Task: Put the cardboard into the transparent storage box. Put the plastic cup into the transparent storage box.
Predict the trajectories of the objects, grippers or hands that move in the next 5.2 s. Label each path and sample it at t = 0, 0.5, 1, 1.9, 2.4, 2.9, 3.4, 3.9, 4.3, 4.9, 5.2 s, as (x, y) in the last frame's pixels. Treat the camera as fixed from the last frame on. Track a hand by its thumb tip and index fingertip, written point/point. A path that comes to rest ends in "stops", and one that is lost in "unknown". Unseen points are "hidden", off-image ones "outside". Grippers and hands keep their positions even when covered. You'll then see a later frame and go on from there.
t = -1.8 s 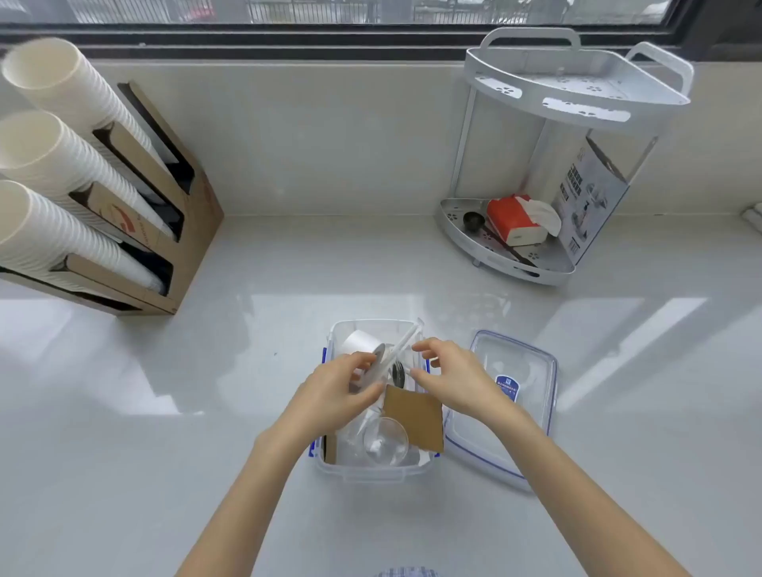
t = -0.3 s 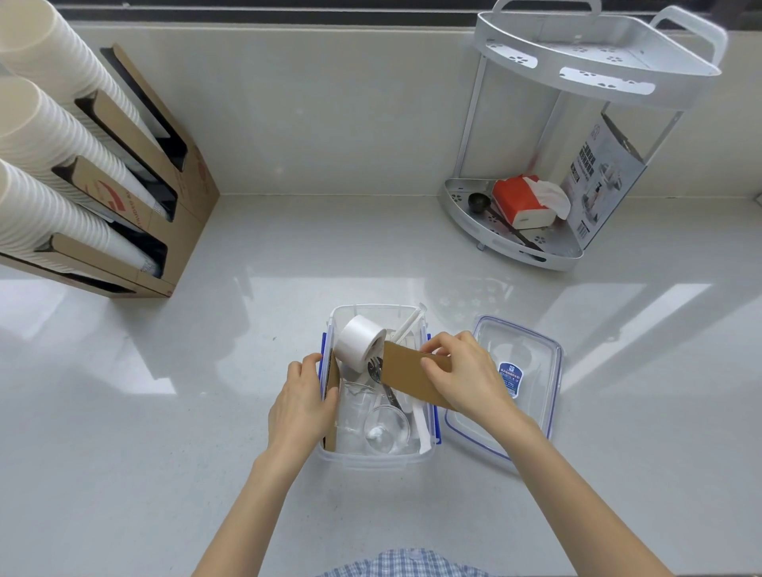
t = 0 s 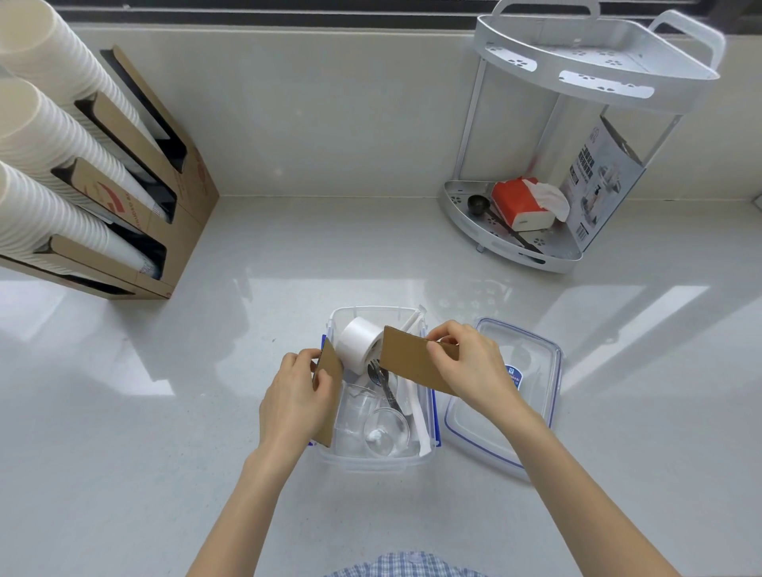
brown cardboard sleeve: (418, 359) (398, 339) (384, 333) (337, 354) (316, 370) (325, 388) (333, 380) (339, 399) stops
brown cardboard sleeve: (327, 393) (343, 363) (346, 360) (336, 358) (307, 372) (320, 390) (328, 395) (334, 399) hidden hidden hidden
small clear plastic cup: (356, 408) hidden hidden hidden (357, 393) (361, 391) (366, 385) (370, 379) (384, 359) (394, 353) (387, 364)
small clear plastic cup: (385, 432) (385, 432) (385, 432) (385, 432) (385, 432) (385, 432) (385, 432) (385, 432) (385, 432) (371, 407) (372, 390)
left hand: (318, 364)/(319, 350) (325, 342)/(330, 327) (327, 340)/(332, 322) (324, 337)/(330, 325) (304, 354)/(302, 336) (316, 370)/(316, 347) (325, 388)/(317, 340) (335, 392)/(319, 354) (373, 392)/(369, 380) (351, 384)/(371, 377) (349, 377)/(368, 361)
right hand: (433, 336)/(424, 335) (413, 320)/(409, 320) (411, 319)/(408, 318) (381, 352)/(380, 355) (364, 383)/(359, 361) (363, 391)/(354, 375) (375, 386)/(364, 369) (380, 378)/(368, 364) (401, 352)/(391, 340) (412, 349)/(403, 340) (397, 371)/(382, 362)

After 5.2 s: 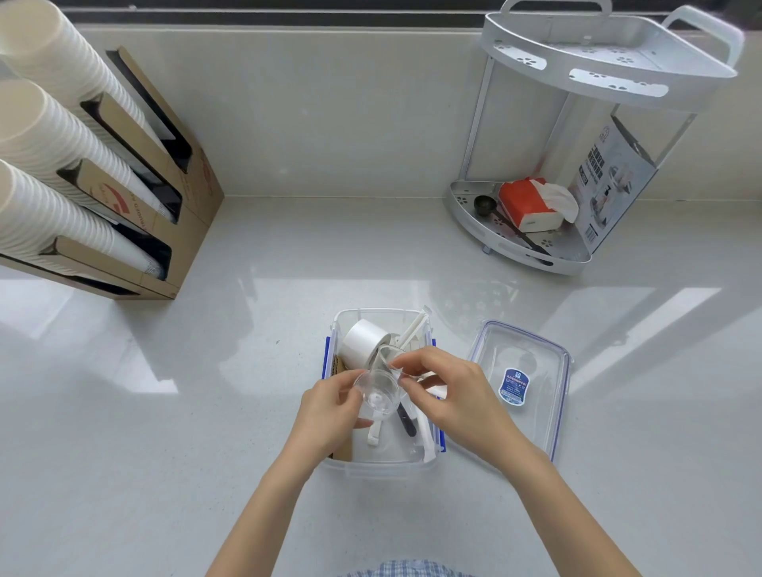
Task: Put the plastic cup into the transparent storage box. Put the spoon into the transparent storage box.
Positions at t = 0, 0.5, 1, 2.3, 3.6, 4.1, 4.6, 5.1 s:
small clear plastic cup: (392, 369) (387, 368) (386, 361) (370, 384) (373, 412) (373, 429) stops
small clear plastic cup: (376, 395) (375, 393) (377, 386) (370, 402) (371, 421) (372, 437) stops
bunch of paper-wrapped straws: (423, 416) (423, 416) (423, 416) (423, 416) (415, 363) (420, 361) (410, 373) (412, 368)
black plastic spork: (401, 413) (401, 413) (401, 413) (401, 413) (390, 365) (385, 375) (403, 398) (403, 398)
left hand: (353, 381)/(372, 365) (364, 400)/(388, 379) (393, 414)/(398, 366) (391, 418)/(357, 348) (388, 435)/(362, 365) (385, 429)/(370, 383) (363, 367)/(359, 344) (406, 370)/(398, 346)
right hand: (402, 376)/(386, 368) (395, 392)/(378, 388) (399, 369)/(381, 367) (384, 364)/(372, 355) (405, 404)/(393, 392) (391, 400)/(381, 391) (398, 348)/(385, 341) (417, 366)/(419, 342)

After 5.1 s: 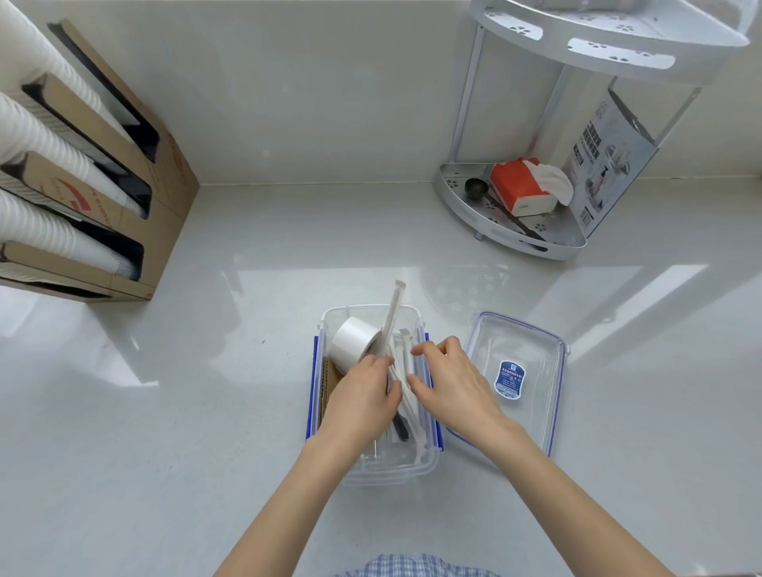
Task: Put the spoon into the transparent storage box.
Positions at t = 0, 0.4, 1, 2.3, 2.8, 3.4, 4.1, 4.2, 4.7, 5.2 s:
bunch of paper-wrapped straws: (404, 387) (411, 371) (416, 389) (414, 392) (399, 382) (409, 390) (404, 397) stops
black plastic spork: (396, 418) (396, 418) (410, 416) (399, 416) (387, 448) (384, 465) (390, 449) (389, 448) hidden hidden
white plastic spoon: hidden hidden hidden hidden hidden (422, 370) (493, 381) (489, 391) (489, 403) (470, 411)
left hand: (399, 370)/(390, 344) (412, 372)/(386, 348) (417, 375)/(396, 351) (422, 358)/(426, 352) (413, 348)/(430, 338) (426, 364)/(436, 368) (423, 373)/(435, 377) (424, 373)/(434, 378) (422, 372)/(437, 365) (404, 368)/(422, 360)
right hand: (409, 366)/(411, 340) (420, 369)/(416, 332) (424, 367)/(417, 332) (424, 358)/(415, 333) (410, 333)/(407, 305) (407, 319)/(411, 315) (428, 287)/(417, 279) (404, 302)/(395, 294) (390, 331)/(381, 322) (402, 341)/(400, 348)

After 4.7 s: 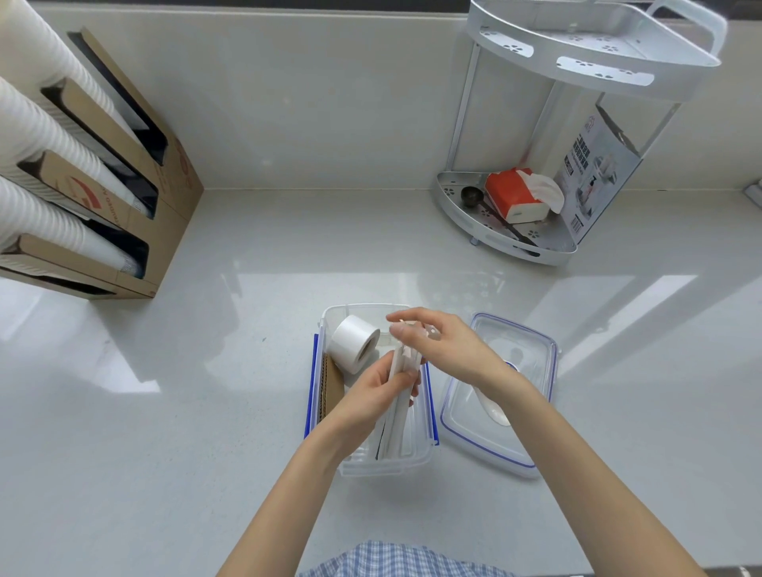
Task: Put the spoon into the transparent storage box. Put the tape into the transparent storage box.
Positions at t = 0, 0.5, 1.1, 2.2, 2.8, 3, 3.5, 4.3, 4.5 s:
bunch of paper-wrapped straws: (400, 390) (403, 390) (409, 374) (404, 400) stops
black plastic spork: hidden hidden (363, 407) (375, 423) (371, 405) (382, 384) (382, 368) (389, 382) (397, 379)
white plastic spoon: (483, 394) (465, 403) (477, 376) (478, 389) (457, 354) (454, 316) (396, 330) (403, 396) (405, 391)
left hand: (419, 365)/(434, 359) (402, 362)/(419, 355) (417, 354)/(421, 354) (413, 363)/(403, 366) (395, 338)/(400, 343) (378, 317)/(397, 320) (354, 308)/(358, 310) (392, 313)/(392, 304) (386, 337)/(383, 312)
right hand: (389, 325)/(380, 317) (400, 336)/(398, 343) (397, 320)/(399, 332) (440, 319)/(430, 318) (475, 285)/(454, 280) (505, 268)/(494, 250) (432, 300)/(407, 294) (378, 364)/(399, 377) (392, 365)/(399, 367)

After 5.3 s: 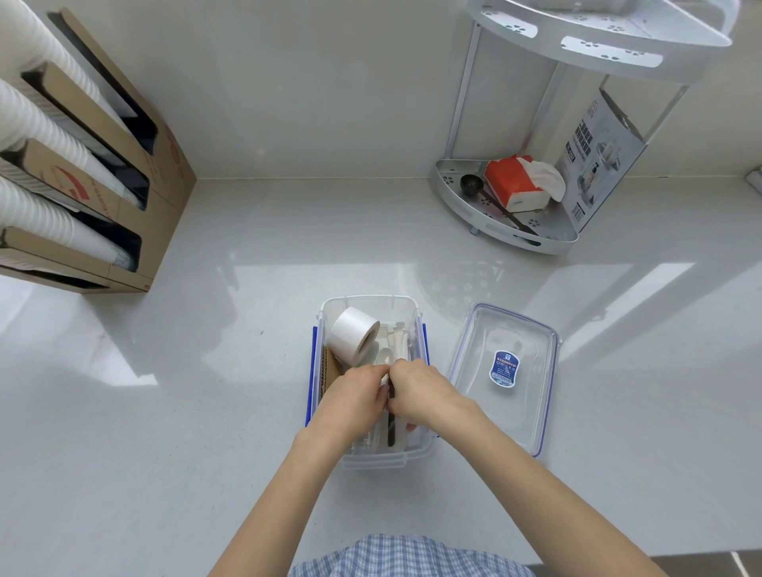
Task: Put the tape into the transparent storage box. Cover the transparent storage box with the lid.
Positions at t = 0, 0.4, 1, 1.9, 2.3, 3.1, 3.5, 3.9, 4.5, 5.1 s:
clear lid with blue trim: (504, 377) (504, 377) (504, 377) (504, 377) (504, 377) (512, 380) (514, 378) (523, 344) (389, 363) (372, 368)
left hand: (383, 380)/(391, 380) (356, 339)/(358, 322) (358, 334)/(344, 305) (364, 340)/(360, 309) (368, 325)/(368, 300) (494, 367)/(463, 335) (492, 371)/(462, 344) (474, 330)/(464, 326) (339, 357)/(352, 354) (322, 365)/(318, 339)
right hand: (405, 396)/(396, 400) (399, 355)/(392, 343) (379, 324)/(372, 311) (377, 311)/(380, 312) (404, 295)/(391, 287) (558, 375)/(558, 370) (549, 379)/(554, 379) (556, 342)/(563, 323) (433, 357)/(441, 327) (416, 361)/(419, 340)

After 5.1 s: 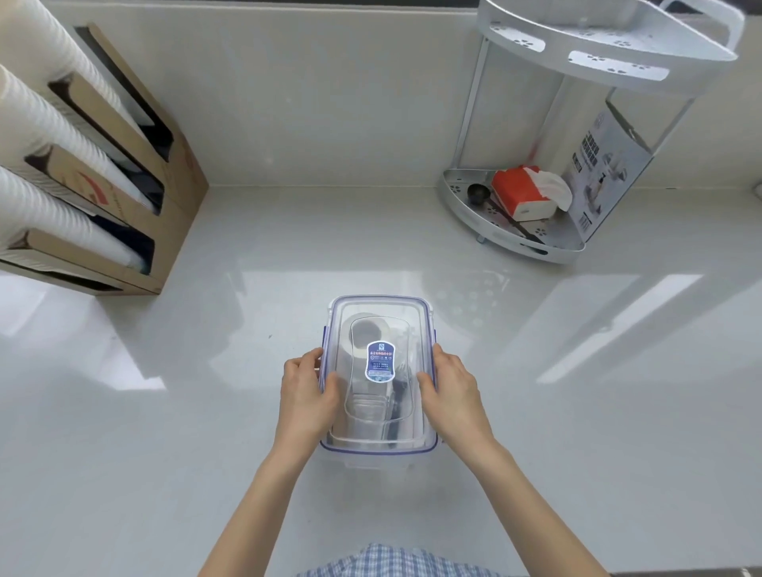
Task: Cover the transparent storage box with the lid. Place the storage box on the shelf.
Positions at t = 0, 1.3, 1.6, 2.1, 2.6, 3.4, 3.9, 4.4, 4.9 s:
transparent storage box with blue latches: (380, 387) (381, 381) (381, 382) (381, 383) (381, 382) (410, 343) (509, 209) (654, 9) outside
clear lid with blue trim: (380, 372) (381, 364) (382, 365) (380, 365) (381, 365) (408, 324) (510, 164) outside outside
white tape roll: (367, 337) (367, 337) (367, 337) (367, 337) (367, 337) (375, 296) (440, 161) hidden hidden
left hand: (330, 368)/(326, 343) (334, 361)/(327, 337) (337, 364)/(317, 342) (335, 364)/(328, 350) (333, 361)/(331, 343) (365, 334)/(345, 323) (450, 184)/(436, 186) outside outside
right hand: (424, 367)/(426, 345) (425, 359)/(437, 333) (424, 360)/(431, 334) (425, 360)/(435, 333) (425, 359)/(437, 333) (457, 321)/(453, 308) (573, 143)/(567, 129) outside outside

